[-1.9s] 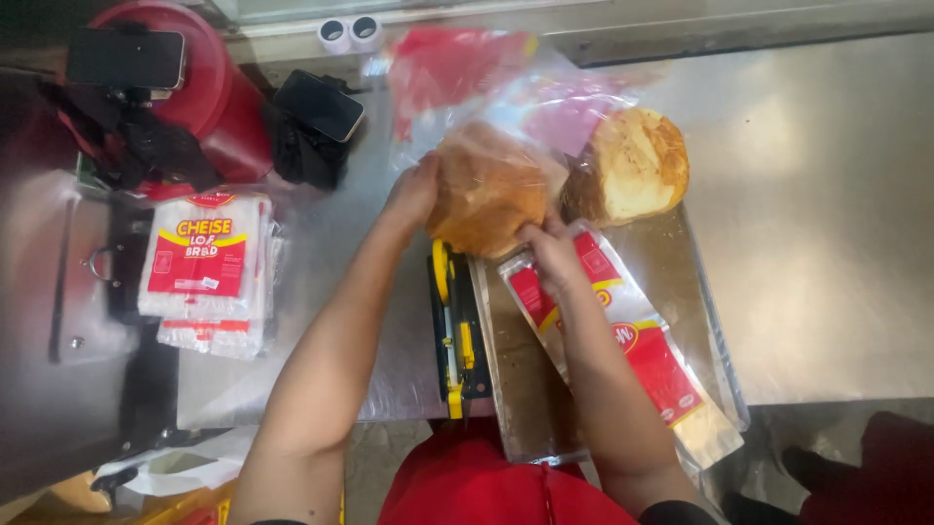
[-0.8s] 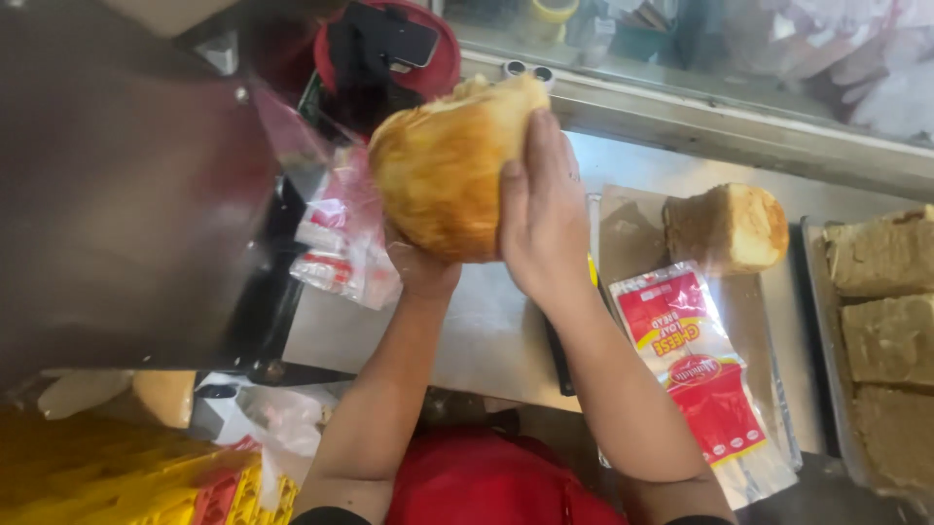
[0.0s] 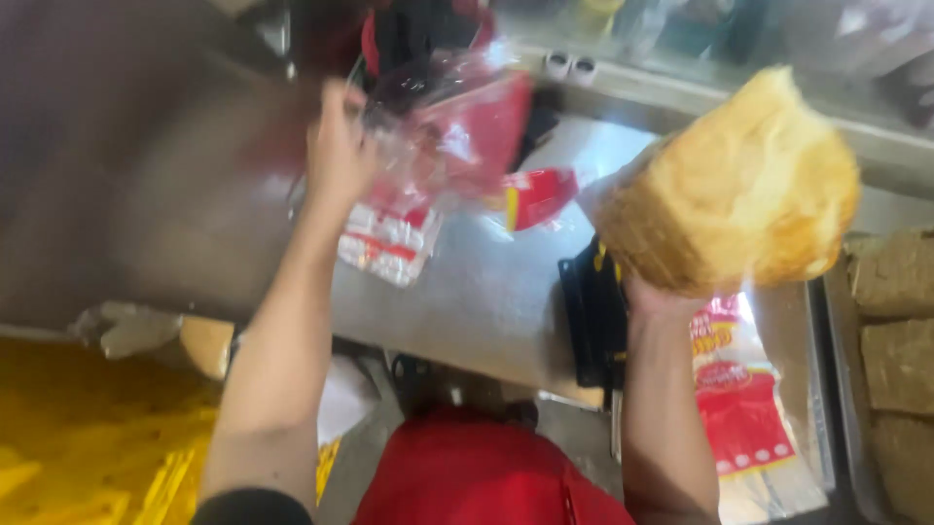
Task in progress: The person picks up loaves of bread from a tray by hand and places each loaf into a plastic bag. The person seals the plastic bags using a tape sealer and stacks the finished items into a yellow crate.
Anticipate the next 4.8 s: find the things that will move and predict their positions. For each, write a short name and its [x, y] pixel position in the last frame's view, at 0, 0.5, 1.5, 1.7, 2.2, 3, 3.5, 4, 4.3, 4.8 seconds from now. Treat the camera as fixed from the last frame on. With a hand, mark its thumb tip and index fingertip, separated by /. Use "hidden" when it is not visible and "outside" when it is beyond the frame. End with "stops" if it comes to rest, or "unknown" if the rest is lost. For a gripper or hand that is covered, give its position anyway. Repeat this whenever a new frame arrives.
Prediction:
bread loaf: [730, 193] [595, 228] [491, 249] [504, 261] [530, 233] [540, 234] [541, 231] [517, 223] [500, 220] [531, 233]
printed plastic bread bag: [460, 139] [474, 200] [436, 185] [479, 190] [503, 194] [547, 183] [579, 282] [547, 246] [518, 209] [587, 241]
left hand: [369, 132]/[367, 108] [462, 181]/[479, 156] [451, 179]/[455, 178] [493, 199]/[490, 186] [536, 238]/[532, 240] [503, 259]/[476, 218] [534, 383]/[540, 370] [523, 367]/[522, 366] [495, 278]/[508, 271] outside
right hand: [756, 229]/[700, 165] [644, 245]/[579, 202] [559, 233]/[510, 215] [559, 246]/[513, 226] [589, 253]/[552, 221] [618, 264]/[571, 218] [599, 248]/[567, 204] [550, 220]/[531, 195] [520, 277]/[518, 243] [864, 516]/[851, 515]

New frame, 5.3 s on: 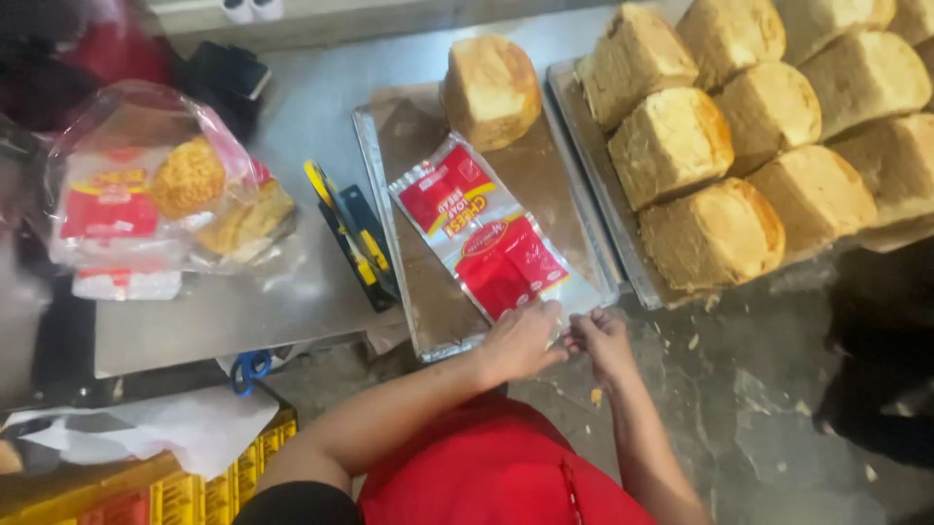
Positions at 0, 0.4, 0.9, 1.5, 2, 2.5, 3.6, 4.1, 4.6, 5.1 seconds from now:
bread loaf: [490, 90] [490, 90] [490, 90] [490, 90] [490, 90] [490, 90] [399, 59] [329, 36] [516, 47] [577, 183]
printed plastic bread bag: [489, 238] [476, 229] [464, 243] [456, 237] [428, 191] hidden outside [97, 59] outside [346, 132]
left hand: [551, 332]/[547, 319] [531, 316]/[533, 309] [486, 263]/[480, 260] [468, 279]/[450, 236] [474, 217]/[460, 189] unknown
right hand: [577, 316]/[575, 321] [566, 305]/[562, 313] [551, 303]/[544, 309] [516, 272]/[529, 284] [495, 239]/[514, 198] [563, 116]/[544, 127] [446, 62]/[444, 78] [390, 27]/outside [601, 58]/outside [618, 160]/[579, 128]

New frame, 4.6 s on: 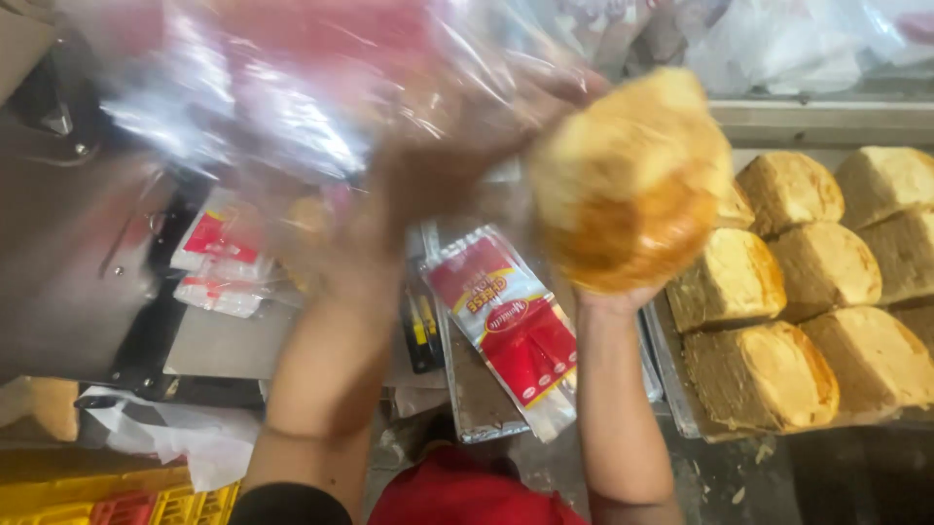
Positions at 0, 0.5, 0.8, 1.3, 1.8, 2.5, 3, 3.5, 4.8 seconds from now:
bread loaf: [630, 182] [678, 295] [577, 283] [571, 276] [562, 289] [618, 248] [658, 308] [640, 304] [552, 333]
printed plastic bread bag: [336, 80] [470, 211] [507, 206] [499, 259] [507, 254] [607, 194] [643, 259] [642, 320] [581, 312]
left hand: [501, 169]/[514, 134] [481, 169]/[478, 143] [532, 212]/[544, 201] [511, 231]/[522, 232] [532, 224]/[546, 222] [614, 358]/[640, 351] [576, 308]/[579, 291] [604, 414]/[609, 404] [576, 293]/[574, 282]
right hand: [706, 210]/[668, 149] [713, 290]/[678, 251] [629, 282]/[592, 253] [612, 275]/[577, 247] [608, 283]/[571, 260] [651, 297]/[622, 264] [667, 354]/[629, 323] [669, 331]/[635, 302] [606, 337]/[608, 307]

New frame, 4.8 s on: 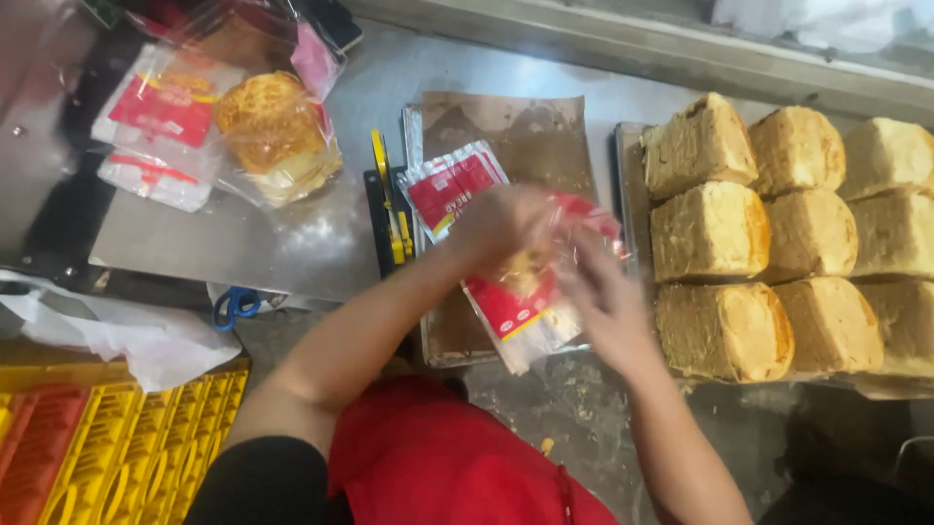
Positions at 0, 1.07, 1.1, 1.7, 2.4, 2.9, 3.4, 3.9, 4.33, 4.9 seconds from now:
bread loaf: [528, 265] [513, 288] [509, 288] [504, 299] [519, 300] [521, 304] [493, 305] [407, 346] [310, 202] [305, 251]
printed plastic bread bag: [555, 248] [528, 274] [524, 275] [520, 284] [529, 282] [532, 290] [515, 296] [437, 335] [315, 203] [319, 241]
left hand: [553, 228]/[552, 216] [525, 254]/[516, 234] [525, 254]/[516, 233] [518, 227]/[529, 237] [508, 248]/[484, 199] [549, 278]/[539, 259] [581, 279]/[589, 240] [372, 238]/[428, 216] [214, 310]/[224, 209] [249, 241]/[298, 199]
right hand: [576, 276]/[582, 246] [575, 244]/[583, 227] [568, 253]/[577, 236] [544, 254]/[557, 227] [579, 232]/[557, 236] [547, 305]/[551, 246] [496, 303]/[497, 264] [411, 311]/[392, 307] [337, 191]/[290, 181] [333, 222]/[337, 201]

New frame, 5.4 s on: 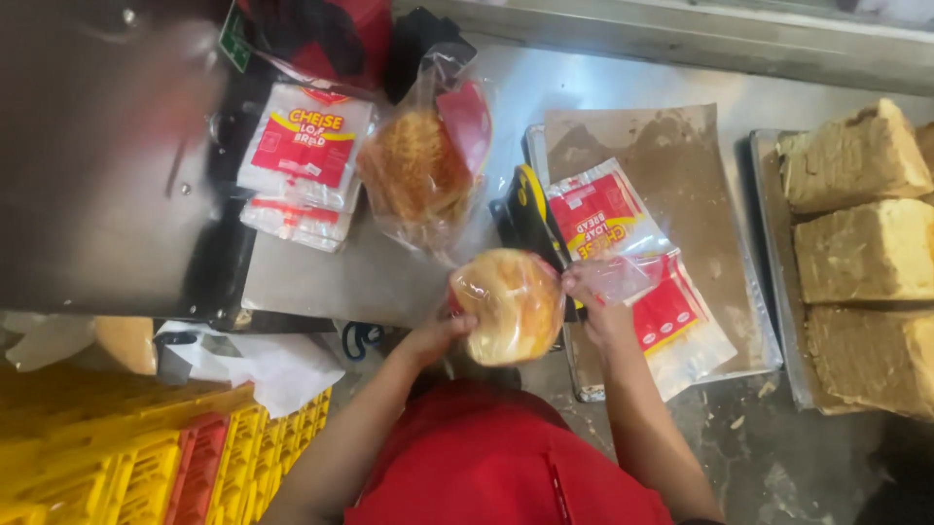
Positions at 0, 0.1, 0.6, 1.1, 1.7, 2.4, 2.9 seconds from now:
bread loaf: [417, 172] [417, 172] [417, 172] [417, 172] [417, 172] [415, 213] [427, 291]
printed plastic bread bag: [429, 153] [429, 153] [429, 153] [429, 153] [429, 153] [407, 194] [430, 269]
bread loaf: [505, 306] [509, 310] [505, 293] [485, 310] [371, 296] [268, 243] [268, 243]
printed plastic bread bag: [518, 303] [519, 305] [515, 292] [486, 307] [357, 283] [245, 244] [245, 244]
black and yellow tape sealer: [534, 226] [534, 226] [534, 226] [534, 226] [540, 252] [549, 231] [549, 231]
left hand: [475, 324]/[477, 274] [485, 341]/[466, 263] [470, 316]/[475, 260] [499, 346]/[506, 270] [340, 242]/[320, 222] [354, 286]/[257, 259] [415, 263]/[425, 257]
right hand: [570, 284]/[572, 278] [577, 279]/[583, 266] [622, 259]/[608, 282] [576, 256]/[585, 224] [515, 254]/[542, 192] [447, 206]/[456, 201] [466, 284]/[486, 206]

